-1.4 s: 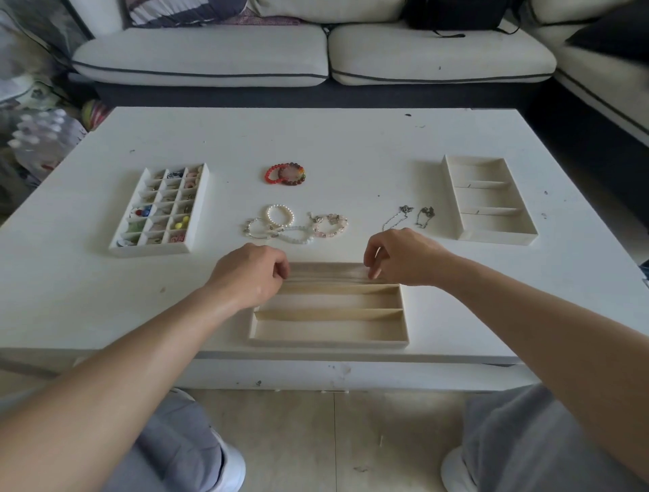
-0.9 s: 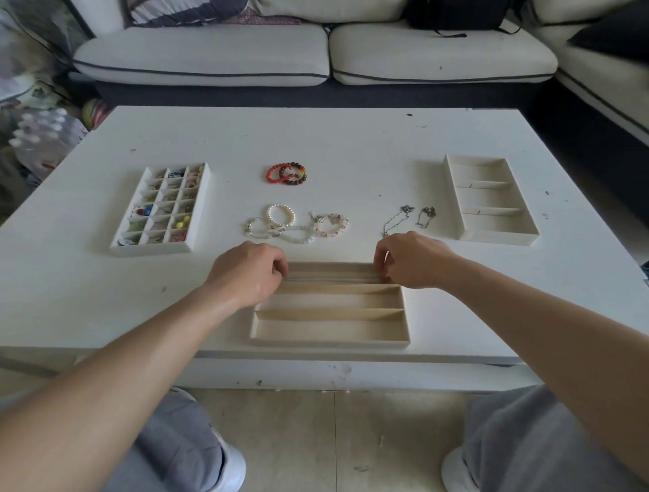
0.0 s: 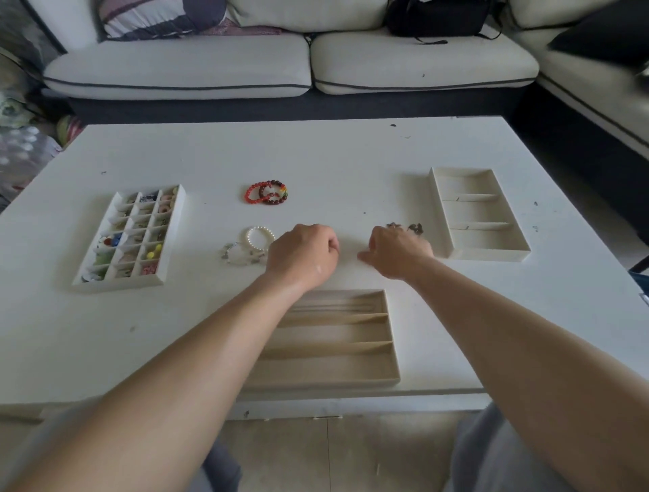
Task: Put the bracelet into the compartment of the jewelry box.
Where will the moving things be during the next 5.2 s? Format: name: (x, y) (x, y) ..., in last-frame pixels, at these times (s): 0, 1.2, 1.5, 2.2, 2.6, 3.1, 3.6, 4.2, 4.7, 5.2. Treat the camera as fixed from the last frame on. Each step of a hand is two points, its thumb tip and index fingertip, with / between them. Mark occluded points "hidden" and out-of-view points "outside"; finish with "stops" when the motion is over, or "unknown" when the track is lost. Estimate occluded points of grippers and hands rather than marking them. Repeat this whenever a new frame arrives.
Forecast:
thin silver pendant necklace: (392, 226) (354, 226) (347, 202) (355, 237) (335, 249) (335, 260) (325, 201) (319, 221) (250, 264) (298, 279)
left hand: (323, 246)/(336, 250) (357, 206)/(359, 213) (336, 197)/(337, 218) (341, 219)/(350, 213) (345, 225)/(340, 214) (323, 215)/(321, 242) (247, 173)/(254, 184) (244, 192)/(253, 198) (225, 201)/(234, 206) (296, 215)/(304, 230)
right hand: (362, 251)/(375, 245) (370, 187)/(372, 191) (383, 180)/(383, 180) (347, 199)/(353, 205) (346, 199)/(351, 208) (353, 232)/(350, 246) (387, 190)/(400, 211) (368, 217)/(370, 215) (372, 245)/(356, 235) (288, 254)/(276, 255)

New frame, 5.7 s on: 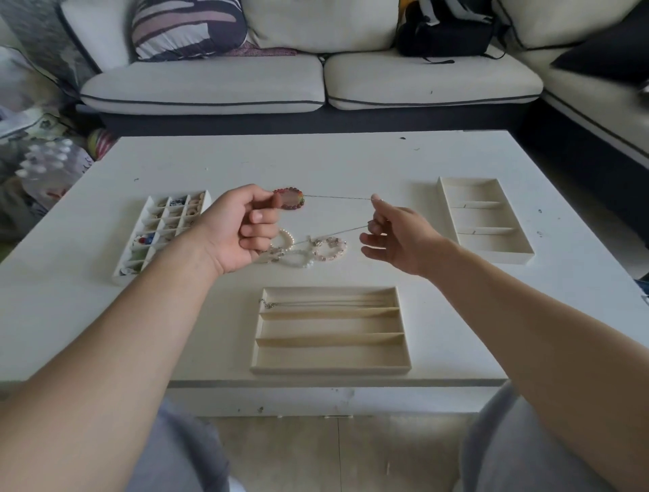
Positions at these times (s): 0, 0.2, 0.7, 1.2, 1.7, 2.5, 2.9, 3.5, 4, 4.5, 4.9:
thin silver pendant necklace: (324, 217) (320, 221) (314, 232) (323, 279) (325, 322) (325, 326) stops
left hand: (271, 201)/(275, 203) (264, 205)/(269, 208) (250, 210)/(255, 213) (260, 263)/(272, 266) (252, 306)/(265, 294) (264, 306)/(273, 297) (270, 305)/(279, 301) (259, 323)/(281, 331) (265, 313)/(280, 315) (272, 322)/(281, 312) (266, 321)/(285, 309)
right hand: (371, 198)/(385, 221) (366, 202)/(364, 216) (368, 233)/(371, 227) (388, 286)/(379, 269) (392, 325)/(392, 317) (406, 313)/(391, 311) (387, 312)/(382, 309) (405, 316)/(384, 326) (391, 301)/(378, 307) (395, 305)/(385, 306) (401, 317)/(374, 330)

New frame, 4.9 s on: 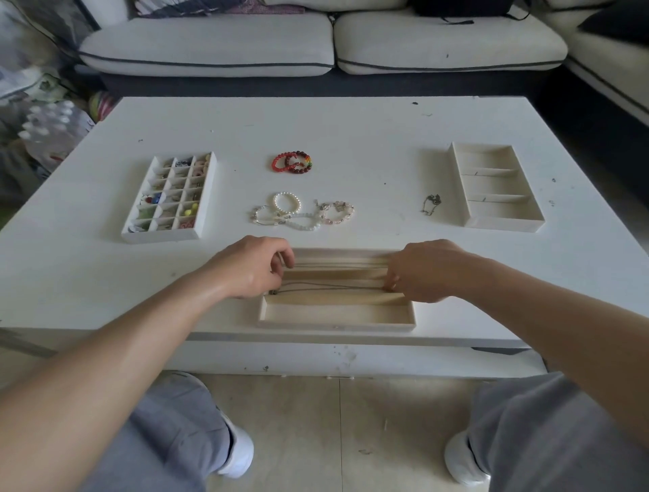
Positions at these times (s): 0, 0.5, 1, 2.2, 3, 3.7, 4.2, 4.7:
thin silver pendant necklace: (431, 204) (431, 204) (431, 204) hidden (436, 197) (398, 210) (393, 221) (385, 212)
left hand: (273, 278)/(292, 267) (263, 262)/(279, 266) (260, 272)/(278, 286) (345, 219)/(347, 223) (363, 230)/(363, 234) (399, 190)/(393, 185) (380, 191)/(386, 188) (380, 199)/(371, 205)
right hand: (407, 277)/(379, 290) (419, 279)/(394, 292) (419, 279)/(395, 291) (431, 216)/(426, 212) (439, 229)/(423, 230) (397, 182)/(401, 172) (402, 198)/(392, 179) (402, 179)/(396, 170)

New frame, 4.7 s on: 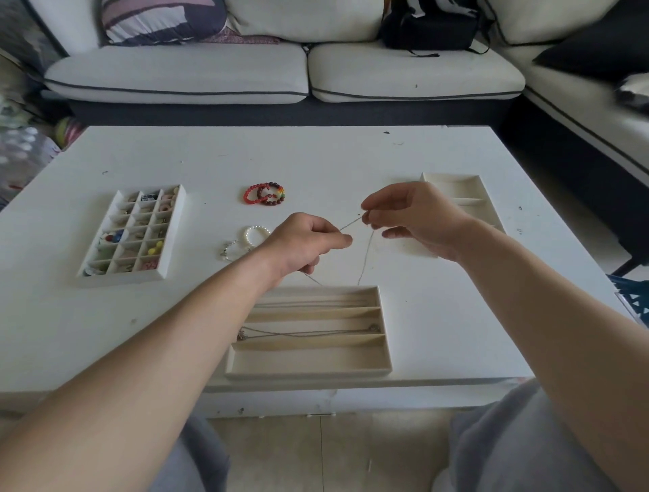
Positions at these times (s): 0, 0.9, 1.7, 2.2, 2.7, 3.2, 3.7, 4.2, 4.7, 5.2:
thin silver pendant necklace: (355, 254) (306, 266) (304, 342) (304, 364) (303, 370) (303, 379) stops
left hand: (350, 239)/(341, 246) (256, 232)/(247, 246) (235, 310)/(248, 310) (228, 351)/(248, 338) (234, 353)/(251, 343) (220, 357)/(253, 367) (217, 355)/(242, 373) (224, 346)/(230, 344) (223, 367)/(221, 371) (234, 350)/(229, 363)
right hand: (371, 219)/(365, 210) (376, 251)/(370, 250) (387, 333)/(383, 335) (374, 350)/(371, 346) (382, 342)/(370, 343) (382, 336)/(363, 344) (385, 345)/(368, 360) (381, 330)/(363, 350) (367, 330)/(347, 348) (367, 329)/(347, 348)

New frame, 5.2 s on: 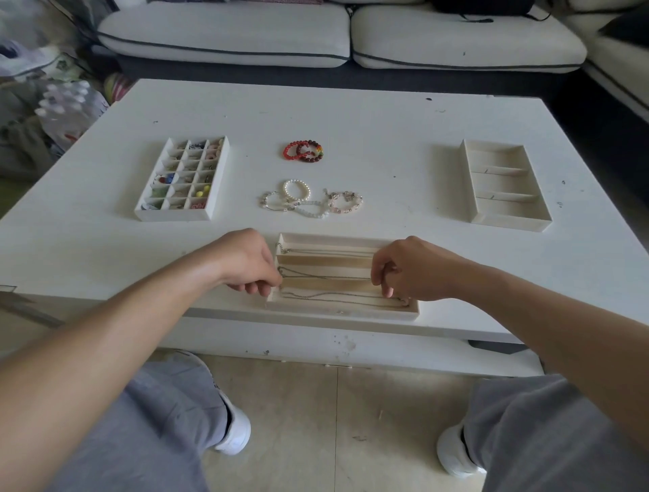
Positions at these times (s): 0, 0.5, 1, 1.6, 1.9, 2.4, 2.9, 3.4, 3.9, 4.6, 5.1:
beige tray with three long slots: (344, 276) (344, 276) (344, 276) (344, 276) (344, 275) (326, 274) (251, 275) (234, 270) (193, 233) (172, 235) (164, 234)
white grid tray of small jewelry: (184, 178) (184, 178) (184, 178) (184, 178) (184, 178) (184, 178) (184, 178) (178, 177) (133, 183) (157, 201) (159, 199)
left hand: (274, 281)/(269, 291) (276, 291)/(307, 299) (284, 284)/(300, 295) (285, 283)/(294, 296) (271, 257)/(268, 266) (251, 251)/(245, 268) (134, 214)/(123, 222) (141, 207)/(139, 215) (80, 210)/(85, 223) (107, 235)/(106, 250) (104, 234)/(92, 243)
right hand: (398, 273)/(378, 288) (412, 279)/(393, 295) (413, 281)/(394, 297) (412, 280)/(392, 298) (412, 243)/(412, 246) (408, 260)/(399, 278) (306, 250)/(324, 269) (272, 248)/(272, 246) (236, 236)/(236, 238) (218, 214)/(206, 211) (203, 194)/(198, 223)

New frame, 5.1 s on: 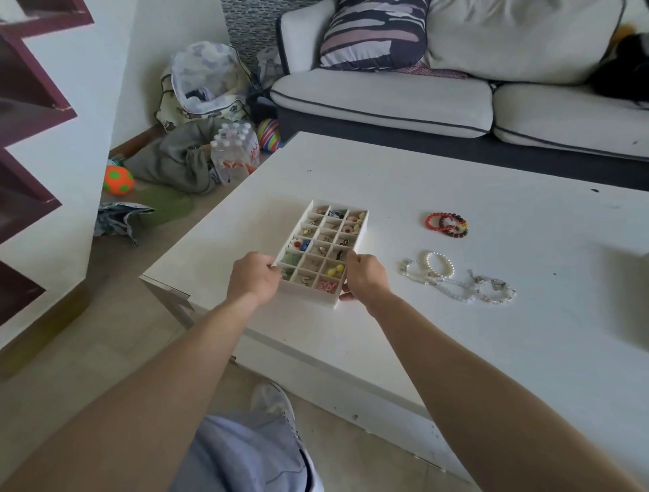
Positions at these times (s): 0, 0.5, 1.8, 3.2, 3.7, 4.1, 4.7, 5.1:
beige tray with three long slots: (318, 284) (325, 270) (314, 278) stops
white grid tray of small jewelry: (320, 250) (328, 239) (334, 233) stops
beige tray with three wide compartments: hidden hidden outside (496, 379) stops
pale pink beaded charm bracelet: (494, 290) (494, 290) (494, 290) (494, 290) (483, 287) (504, 266) (471, 307) (447, 341)
left hand: (269, 270)/(263, 279) (278, 259)/(280, 269) (618, 314)/(598, 293) (436, 311)/(437, 314) (467, 280)/(460, 284) (488, 249)/(501, 251) (456, 291)/(464, 293) (433, 327)/(437, 326)
right hand: (356, 252)/(344, 277) (359, 245)/(346, 255) outside (542, 332)/(533, 336) (491, 296)/(490, 297) (513, 244)/(504, 257) (485, 304)/(473, 290) (462, 330)/(452, 324)

